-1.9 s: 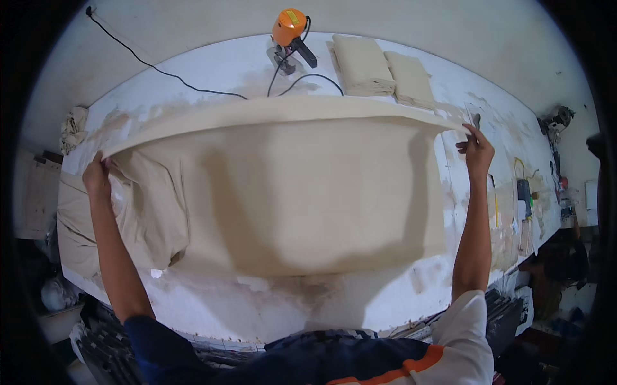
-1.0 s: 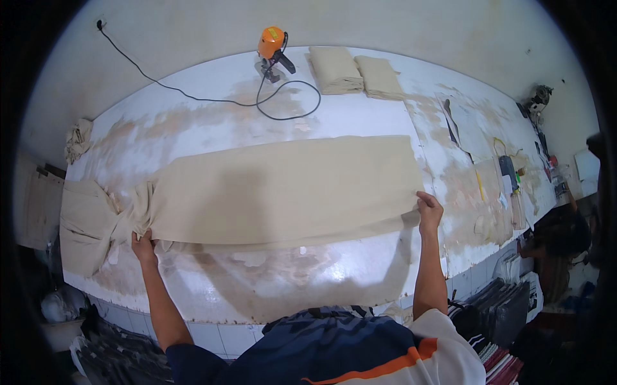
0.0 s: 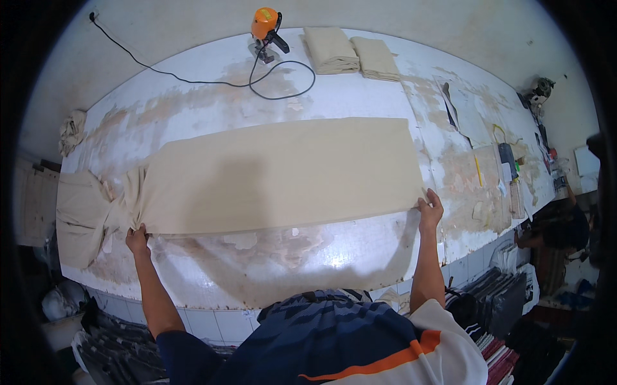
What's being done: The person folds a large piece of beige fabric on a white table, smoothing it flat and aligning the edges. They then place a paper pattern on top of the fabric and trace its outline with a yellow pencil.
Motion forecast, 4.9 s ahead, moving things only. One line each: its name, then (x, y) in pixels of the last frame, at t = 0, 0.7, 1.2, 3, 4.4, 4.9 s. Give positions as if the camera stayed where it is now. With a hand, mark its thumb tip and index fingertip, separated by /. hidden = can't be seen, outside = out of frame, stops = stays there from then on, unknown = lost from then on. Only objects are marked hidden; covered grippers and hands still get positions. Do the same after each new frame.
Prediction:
large beige fabric: (280, 176) (270, 177) (273, 178) (271, 148) (276, 204) (284, 212)
left hand: (142, 224)/(138, 221) (142, 221)/(137, 223) (150, 227)/(145, 227) (118, 177)/(121, 177) (158, 258)/(164, 259) (158, 244)/(142, 245)
right hand: (420, 199)/(427, 189) (423, 201)/(436, 189) (425, 200)/(434, 190) (456, 140)/(452, 141) (419, 218)/(412, 219) (434, 214)/(442, 212)

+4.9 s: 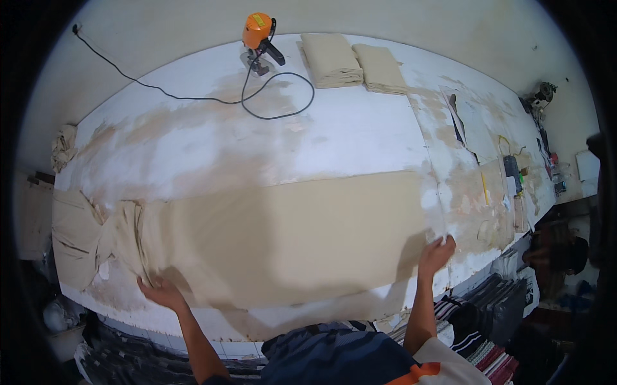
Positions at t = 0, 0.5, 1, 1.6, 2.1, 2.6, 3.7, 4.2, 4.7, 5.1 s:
large beige fabric: (284, 243) (284, 243) (304, 242) (308, 240) (306, 242) (306, 245) (277, 249) (251, 249) (290, 244) (306, 235)
left hand: (154, 275)/(139, 276) (176, 215)/(169, 204) (250, 201)/(252, 193) (251, 194)/(251, 192) (251, 196)/(248, 197) (261, 195)/(257, 196) (230, 203)/(225, 204) (180, 210)/(176, 210) (185, 215)/(181, 202) (264, 255)/(261, 239)
right hand: (439, 237)/(447, 235) (393, 188)/(400, 172) (415, 180)/(414, 175) (410, 174)/(409, 173) (416, 179)/(417, 175) (417, 178)/(416, 175) (325, 210)/(328, 185) (299, 225)/(297, 200) (283, 229)/(283, 205) (418, 265)/(418, 264)

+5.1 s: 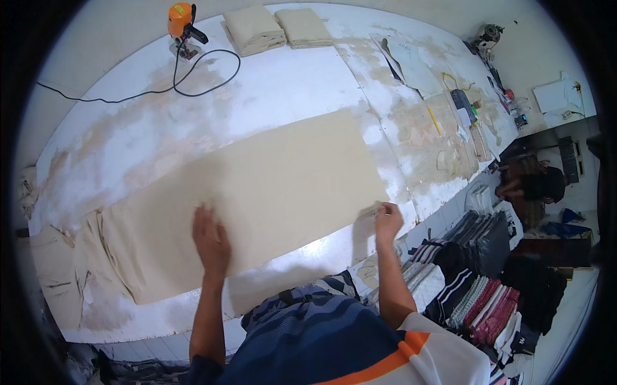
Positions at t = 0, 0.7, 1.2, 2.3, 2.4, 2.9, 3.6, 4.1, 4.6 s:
large beige fabric: (260, 200) (259, 195) (255, 196) (222, 210) (218, 213) (205, 225) (202, 221) (209, 222) (193, 215)
left hand: (220, 226)/(213, 210) (320, 237)/(328, 236) (258, 244)/(258, 239) (160, 270)/(164, 270) (152, 272)/(157, 273) (150, 279)/(155, 282) (151, 292)/(139, 297) (137, 209)/(136, 200) (128, 212)/(124, 207)
right hand: (380, 205)/(381, 204) (383, 181)/(386, 176) (377, 197)/(378, 192) (343, 195)/(344, 172) (336, 193)/(335, 171) (294, 213)/(285, 190) (250, 268)/(233, 245) (216, 224)/(208, 196) (201, 209)/(195, 186)

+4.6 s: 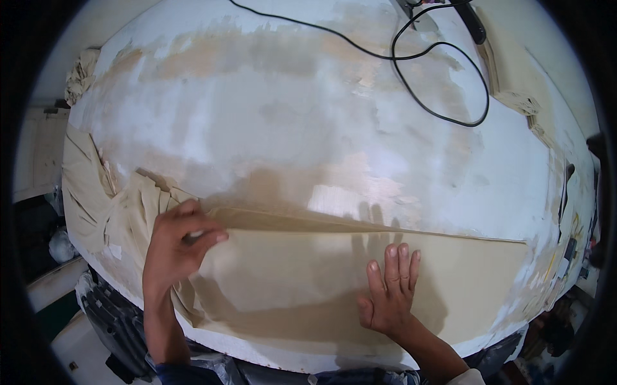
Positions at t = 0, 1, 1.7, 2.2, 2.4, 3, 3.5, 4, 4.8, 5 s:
large beige fabric: (337, 284) (383, 290) (418, 292) (432, 299) (433, 299) (427, 298) (416, 295) (392, 304) stops
left hand: (226, 232)/(223, 223) (244, 231)/(239, 201) (448, 241)/(455, 224) (466, 235)/(472, 229) (466, 237)/(468, 231) (476, 234)/(469, 235) (470, 222)/(465, 224) (431, 224)/(431, 203) (400, 315)/(407, 297) (383, 325)/(391, 308)
right hand: (356, 290)/(364, 256) (433, 254)/(449, 227) (513, 241)/(517, 232) (513, 243)/(516, 238) (517, 249)/(519, 241) (514, 239)/(514, 235) (512, 229)/(512, 224) (498, 240)/(508, 220) (420, 301)/(434, 282) (424, 315)/(441, 297)

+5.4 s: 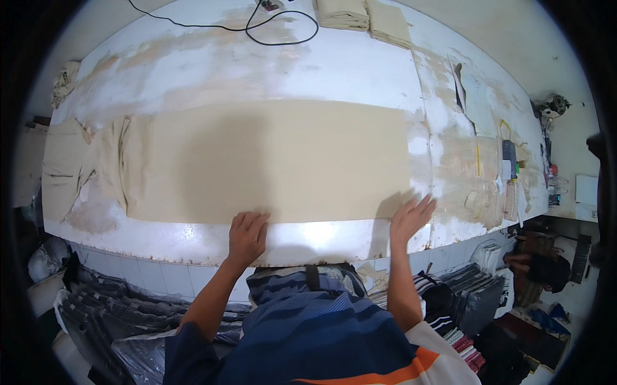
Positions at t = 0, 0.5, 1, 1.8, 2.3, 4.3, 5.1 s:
large beige fabric: (270, 161) (274, 162) (285, 160) (252, 162) (247, 160) (214, 159) (234, 162)
left hand: (267, 228)/(269, 217) (258, 226)/(258, 222) (354, 237)/(355, 235) (294, 207)/(295, 210) (152, 199)/(156, 208) (169, 123)/(166, 117) (182, 179)/(175, 158)
right hand: (410, 200)/(425, 195) (419, 209)/(421, 208) (406, 206)/(411, 207) (368, 201)/(373, 179) (297, 233)/(289, 207) (194, 241)/(179, 222) (244, 170)/(241, 144)

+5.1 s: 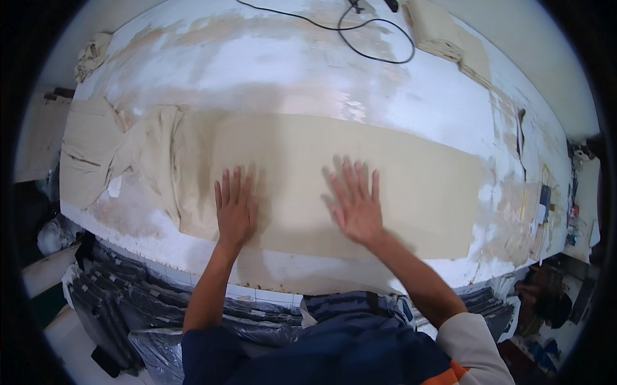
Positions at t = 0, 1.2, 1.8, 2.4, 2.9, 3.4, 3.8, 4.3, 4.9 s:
large beige fabric: (323, 188) (369, 186) (383, 201) (384, 201) (399, 205) stops
pale rectangular weight block: (541, 238) (541, 238) (541, 238) (541, 238) (541, 238) (541, 238) (541, 238) (539, 258) (491, 257)
left hand: (252, 193)/(245, 169) (186, 204)/(188, 212) (197, 227)/(199, 235) (196, 229)/(198, 237) (507, 307)/(508, 306) (571, 301)/(574, 300) (570, 292)/(575, 292) (567, 314)/(571, 312) (541, 346)/(550, 349)
right hand: (332, 197)/(333, 168) (448, 234)/(456, 235) (458, 244)/(460, 246) (459, 250)/(458, 251) (492, 252)/(492, 251) (523, 245)/(535, 245) (524, 243)/(536, 243) (518, 260)/(517, 255) (450, 264)/(476, 248)

